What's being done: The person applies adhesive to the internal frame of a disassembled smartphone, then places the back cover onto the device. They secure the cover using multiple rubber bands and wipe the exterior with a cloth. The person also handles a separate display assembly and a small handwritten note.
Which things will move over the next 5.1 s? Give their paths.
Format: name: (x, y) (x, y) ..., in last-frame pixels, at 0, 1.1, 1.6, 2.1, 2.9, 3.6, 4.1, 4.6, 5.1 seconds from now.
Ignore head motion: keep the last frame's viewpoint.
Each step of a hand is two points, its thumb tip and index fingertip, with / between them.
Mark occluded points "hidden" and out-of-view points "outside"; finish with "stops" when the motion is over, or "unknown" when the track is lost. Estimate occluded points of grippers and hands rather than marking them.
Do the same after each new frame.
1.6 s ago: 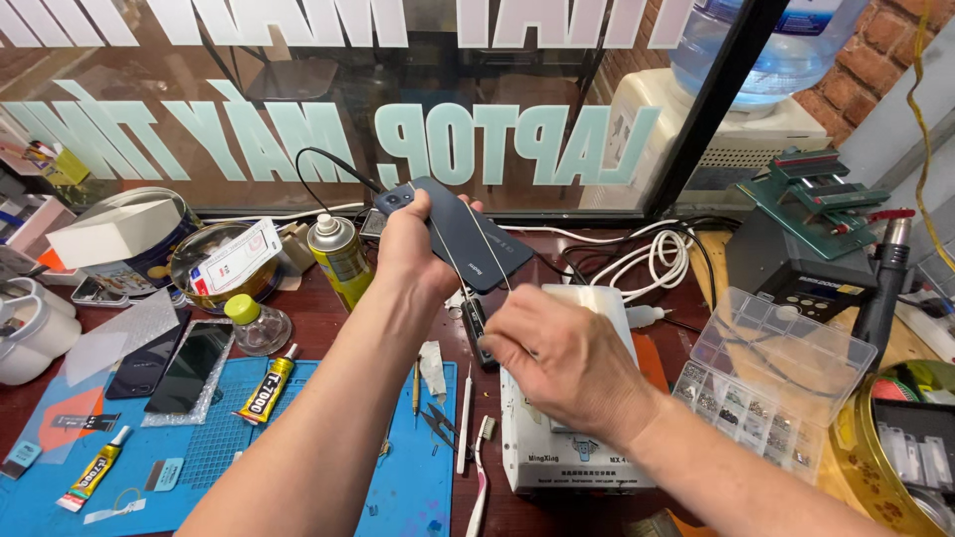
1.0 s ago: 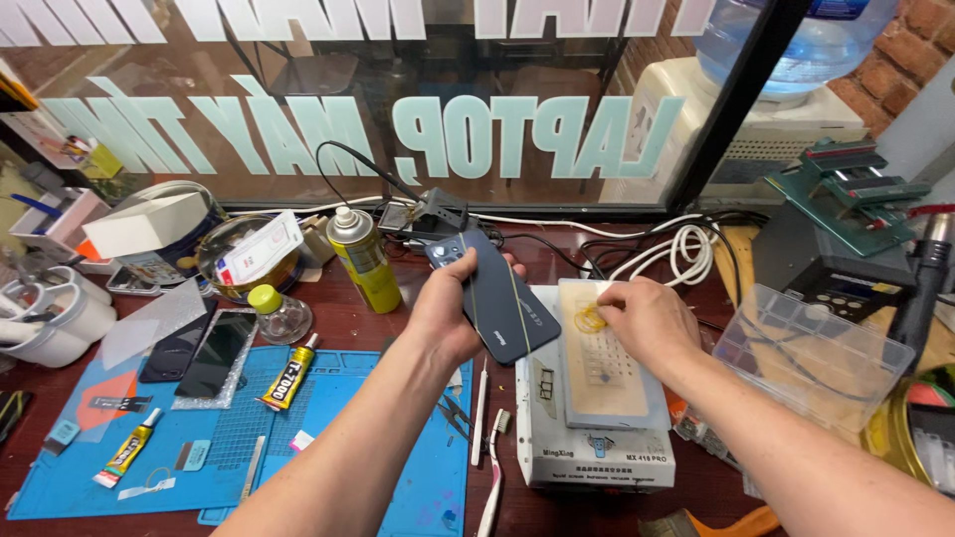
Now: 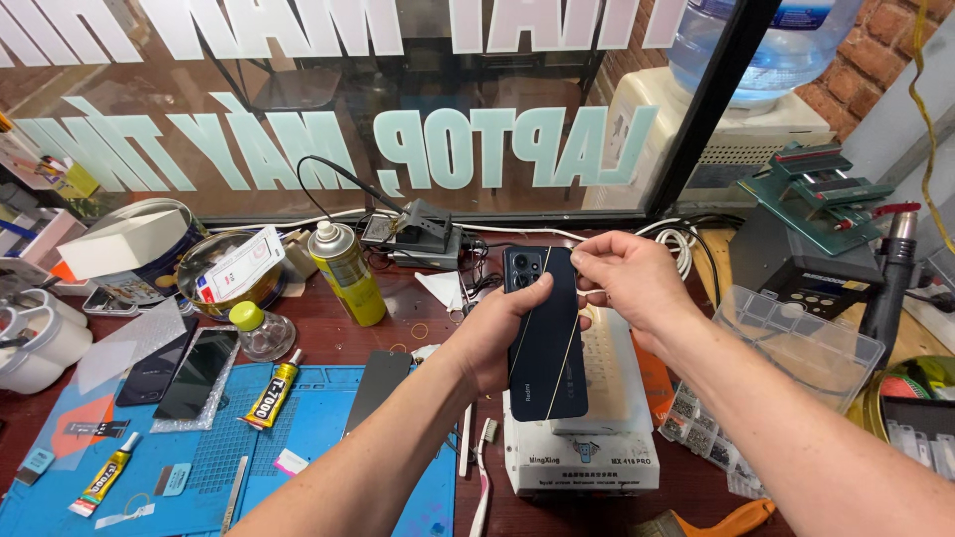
dark blue smartphone: (545, 331) (470, 270) (473, 292) (495, 314) (522, 348) (510, 310) (482, 275) (499, 296) (520, 331)
yellow rubber band: (563, 368) (496, 273) (502, 304) (515, 331) (522, 385) (521, 343) (499, 275) (526, 308) (545, 353)
yellow rubber band: (575, 263) (492, 278) (454, 296) (471, 307) (480, 302) (488, 299) (457, 267) (478, 288) (502, 309)
yellow rubber band: hidden hidden (566, 324) (564, 324) (562, 250) (509, 272) (476, 291) (500, 330) (516, 371)
left hand: (548, 274)/(578, 285) (432, 235)/(466, 240) (452, 260)/(471, 263) (473, 282)/(488, 279) (533, 305)/(536, 279) (495, 258)/(501, 255) (448, 243)/(462, 241) (443, 241)/(469, 244) (472, 258)/(496, 265)
right hand: (577, 255)/(576, 256) (521, 332)/(513, 318) (573, 315)/(576, 311) (572, 315)/(574, 314) (572, 249)/(570, 246) (529, 283)/(528, 279) (528, 314)/(511, 312) (532, 318)/(523, 292) (530, 266)/(523, 267)

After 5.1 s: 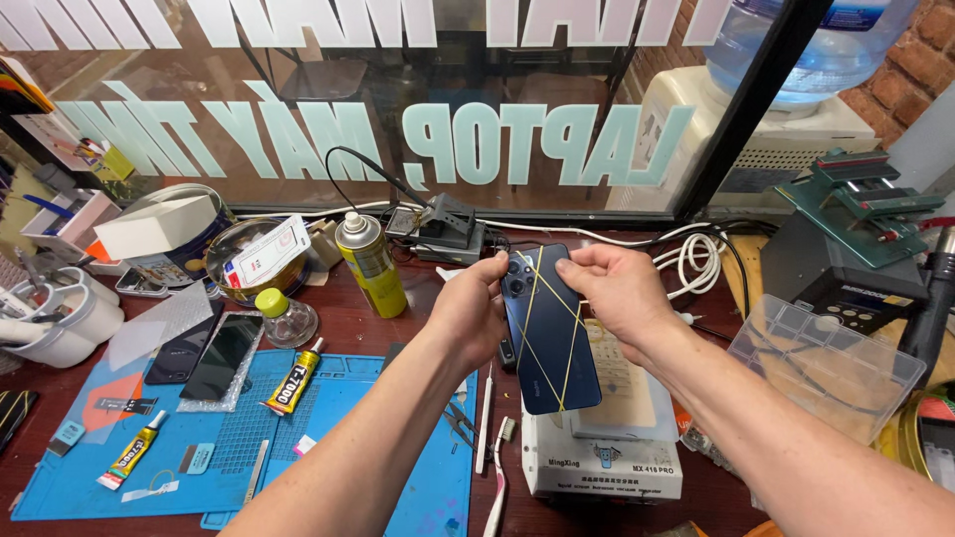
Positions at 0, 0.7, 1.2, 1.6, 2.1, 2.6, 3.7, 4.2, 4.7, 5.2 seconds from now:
dark blue smartphone: (548, 328) (521, 326) (518, 346) (522, 368) (456, 323) (473, 337) (480, 341) (431, 346) (430, 358) (444, 374)
yellow rubber band: (571, 352) (543, 341) (523, 381) (508, 404) (454, 346) hidden hidden (437, 365) (432, 379) (447, 396)
yellow rubber band: (530, 306) (497, 306) (511, 316) (545, 342) (454, 290) hidden hidden hidden hidden hidden
yellow rubber band: (542, 368) (521, 360) (491, 372) (471, 391) (427, 346) hidden hidden (416, 373) (412, 386) (427, 404)
yellow rubber band: hidden (588, 326) (581, 295) (545, 285) (522, 281) (541, 296) (519, 278) hidden hidden hidden
left hand: (502, 253)/(526, 261) (495, 282)/(505, 274) (517, 285)/(537, 282) (551, 325)/(550, 283) (457, 261)/(472, 267) (482, 269)/(504, 273) (488, 286)/(501, 292) (421, 300)/(441, 314) (419, 313)/(438, 319) (437, 324)/(456, 335)
right hand: (561, 264)/(554, 264) (593, 339)/(596, 335) (591, 285)/(590, 293) (560, 283)/(553, 295) (572, 303)/(577, 337) (586, 255)/(566, 277) (544, 285)/(535, 254) (553, 278)/(545, 264) (559, 365)/(550, 361) (554, 347)/(546, 355)

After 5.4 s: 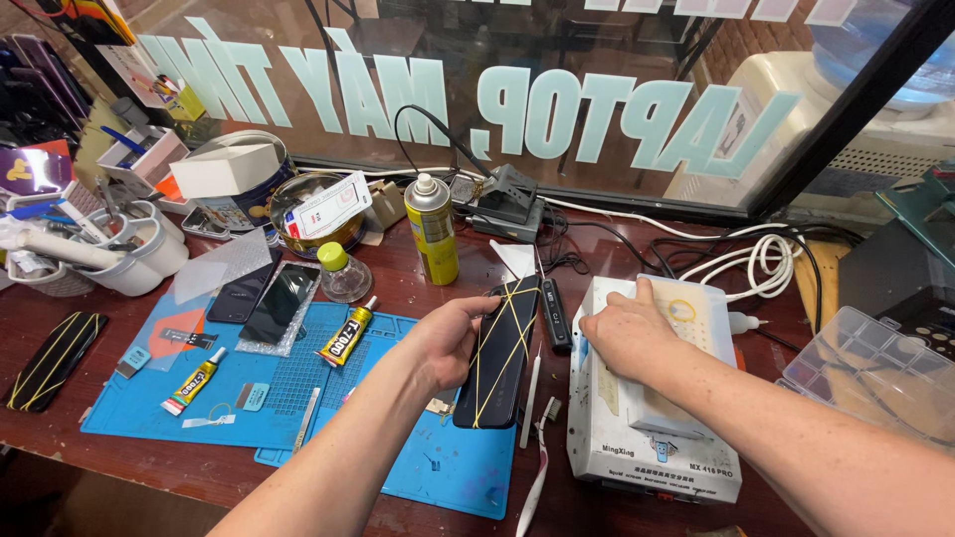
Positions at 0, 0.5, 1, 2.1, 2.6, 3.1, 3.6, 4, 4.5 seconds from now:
dark blue smartphone: (498, 352) (500, 357) (495, 357) (559, 309) stops
yellow rubber band: (500, 374) (502, 382) (498, 380) (568, 331) hidden hidden hidden hidden (569, 333)
yellow rubber band: (477, 380) (480, 386) (475, 387) (538, 341) (543, 353) (545, 345) stops
yellow rubber band: hidden hidden hidden (574, 239) (580, 246) (583, 242) (598, 248) (595, 245) (595, 257)
left hand: (496, 301)/(517, 315) (495, 303)/(518, 318) (488, 303)/(510, 318) (546, 236)/(562, 241) (572, 236)/(590, 256) (571, 238)/(593, 255) (571, 240)/(578, 251) (570, 247)/(580, 252) (584, 254)/(582, 249)
right hand: (607, 335)/(598, 341) (607, 330)/(591, 333) (608, 335)/(586, 333) (588, 240)/(590, 231) (592, 249)/(584, 247) (595, 246)/(587, 241) (626, 224)/(619, 220) (620, 234)/(611, 224) (618, 246)/(614, 230)

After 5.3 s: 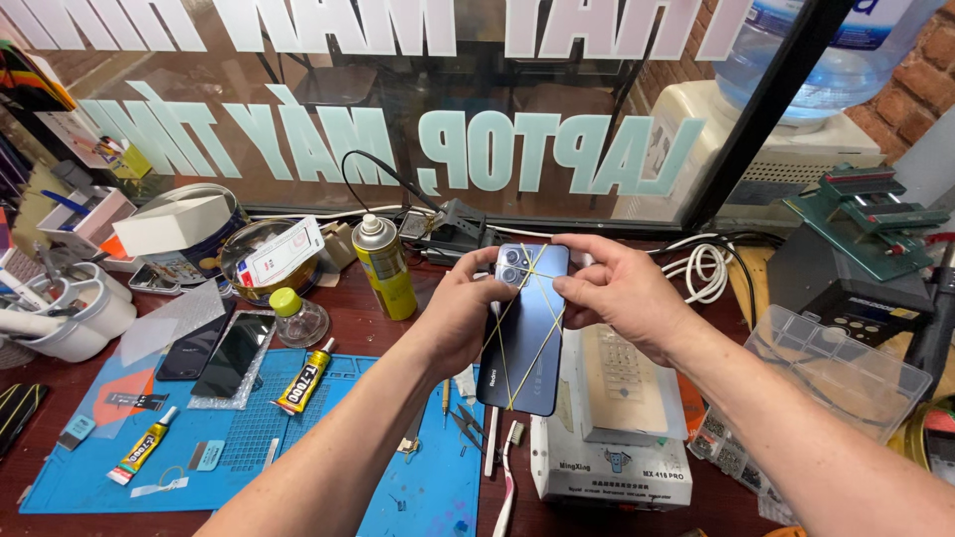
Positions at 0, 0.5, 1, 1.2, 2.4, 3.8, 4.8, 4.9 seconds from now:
dark blue smartphone: (524, 328) (516, 329) (519, 312) (523, 300) (528, 313) (550, 352) (536, 348) (532, 346)
yellow rubber band: (536, 355) (524, 359) (533, 342) (545, 318) (537, 342) hidden hidden hidden
yellow rubber band: (510, 303) (507, 296) (504, 290) (499, 294) (518, 283) hidden hidden hidden
yellow rubber band: (503, 358) (490, 357) (503, 343) (518, 338) (511, 352) hidden hidden hidden
yellow rubber band: (543, 276) (544, 273) (533, 254) (508, 244) (541, 255) (606, 309) (592, 297) (586, 285)
yellow rubber band: hidden hidden (623, 320) (622, 321) (620, 321) (557, 285) (551, 309) (553, 302)
left hand: (509, 290)/(505, 258) (514, 290)/(502, 263) (504, 278)/(503, 259) (493, 270)/(500, 260) (524, 308)/(534, 296) (548, 353)/(566, 329) (534, 317)/(547, 328) (546, 306)/(553, 322)
right hand: (556, 285)/(549, 248) (565, 280)/(557, 262) (607, 243)/(596, 236) (560, 319)/(550, 312) (625, 330)/(624, 327) (634, 232)/(573, 258) (596, 231)/(566, 197) (539, 297)/(521, 226)

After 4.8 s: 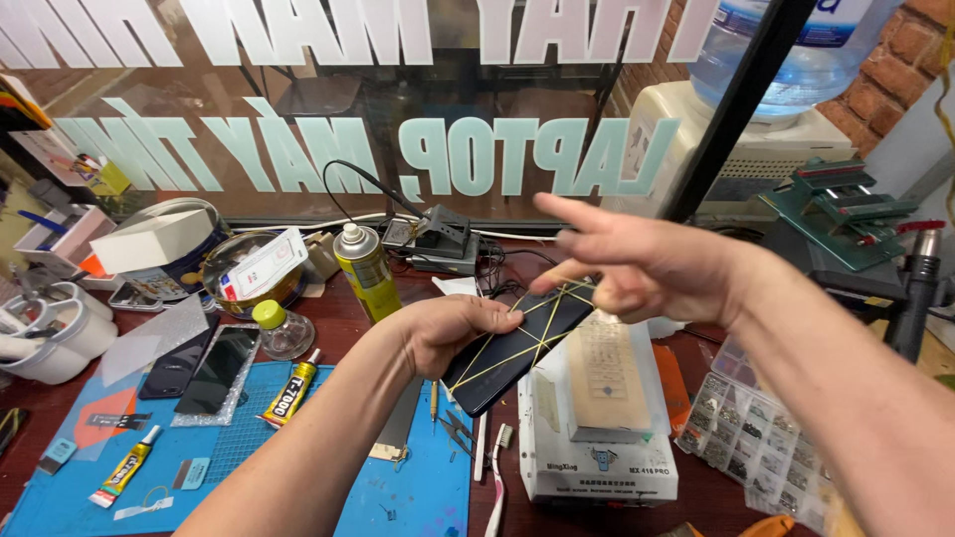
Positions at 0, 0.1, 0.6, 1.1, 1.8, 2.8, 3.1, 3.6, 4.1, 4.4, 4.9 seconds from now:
dark blue smartphone: (521, 346) (518, 344) (529, 284) (525, 303) (445, 306) (339, 387) (335, 383) (389, 349) (442, 339) (433, 305) (468, 412)
yellow rubber band: hidden hidden (539, 309) (540, 329) hidden hidden hidden hidden hidden hidden hidden
yellow rubber band: hidden hidden (514, 318) (517, 343) hidden hidden hidden hidden hidden hidden hidden
yellow rubber band: (575, 294) (568, 282) (535, 226) (522, 244) hidden (333, 448) (329, 444) (357, 406) (399, 392) (407, 364) (407, 459)
yellow rubber band: (530, 306) (532, 299) (542, 268) (531, 291) (422, 306) (327, 385) (324, 380) (374, 348) (430, 339) (428, 297) (462, 411)
yellow rubber band: hidden hidden hidden hidden hidden (444, 330) (442, 334) (402, 265) (463, 242) (511, 260) (484, 325)
left hand: (518, 315)/(531, 326) (530, 305)/(538, 320) (517, 272)/(532, 272) (508, 289)/(520, 289) (401, 298)/(394, 264) (319, 331)/(336, 339) (315, 329)/(332, 335) (386, 290)/(388, 298) (450, 272)/(462, 272) (433, 237)/(458, 247) (499, 343)/(512, 351)
right hand: (570, 227)/(543, 195) (518, 295)/(500, 225) (571, 269)/(565, 257) (561, 284)/(559, 281) (455, 290)/(450, 278) (442, 329)/(446, 323) (447, 330)/(447, 320) (415, 263)/(412, 252) (484, 228)/(481, 209) (586, 274)/(570, 259) (515, 279)/(485, 239)

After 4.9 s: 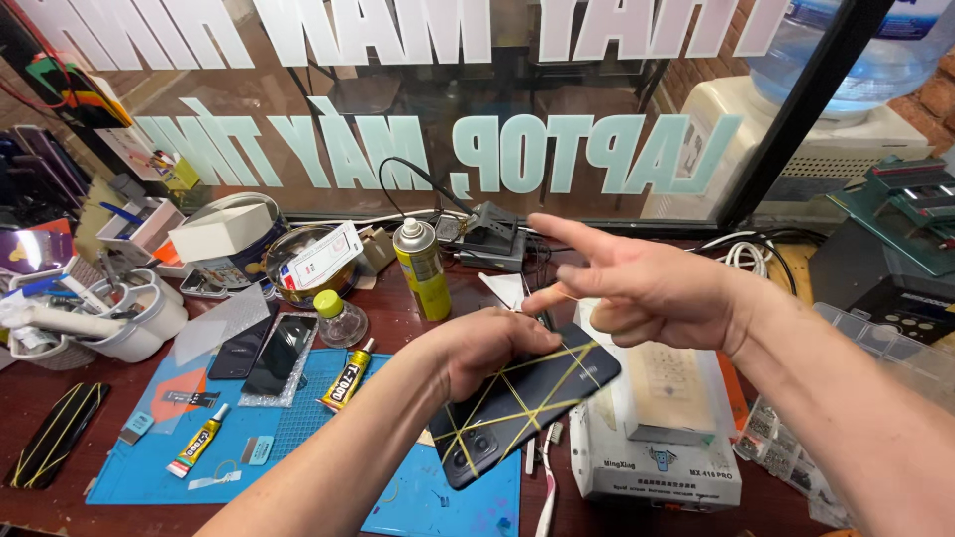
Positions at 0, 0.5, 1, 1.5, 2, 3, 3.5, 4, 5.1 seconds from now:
dark blue smartphone: (522, 403) (528, 352) (555, 355) (543, 380) (421, 334) (319, 293) (307, 259) (299, 266) (358, 307)
yellow rubber band: (463, 445) (518, 415) (543, 425) (542, 446) (435, 386) (354, 283) (324, 209) (271, 229) hidden
yellow rubber band: (519, 401) (529, 345) (552, 358) (541, 386) (425, 341) (304, 293) (304, 254) (293, 258) hidden
yellow rubber band: (545, 318) (547, 280) (562, 288) (544, 316) (414, 283) (264, 303) (278, 309) (322, 298) hidden
small white cloth: (505, 374) (505, 374) (505, 374) (505, 374) (505, 374) (501, 358) (419, 200) (410, 216) (339, 305)
left hand: (555, 337)/(567, 346) (512, 274)/(524, 276) (527, 276)/(542, 254) (518, 316)/(522, 293) (404, 298)/(408, 288) (256, 300)/(281, 296) (271, 274)/(295, 271) (296, 283)/(307, 270) (354, 289)/(386, 288)
right hand: (580, 274)/(547, 234) (589, 287)/(574, 254) (603, 299)/(590, 268) (573, 315)/(565, 294) (516, 268)/(515, 251) (500, 357)/(505, 353) (424, 221)/(418, 213) (399, 222)/(395, 202) (338, 298)/(339, 289)

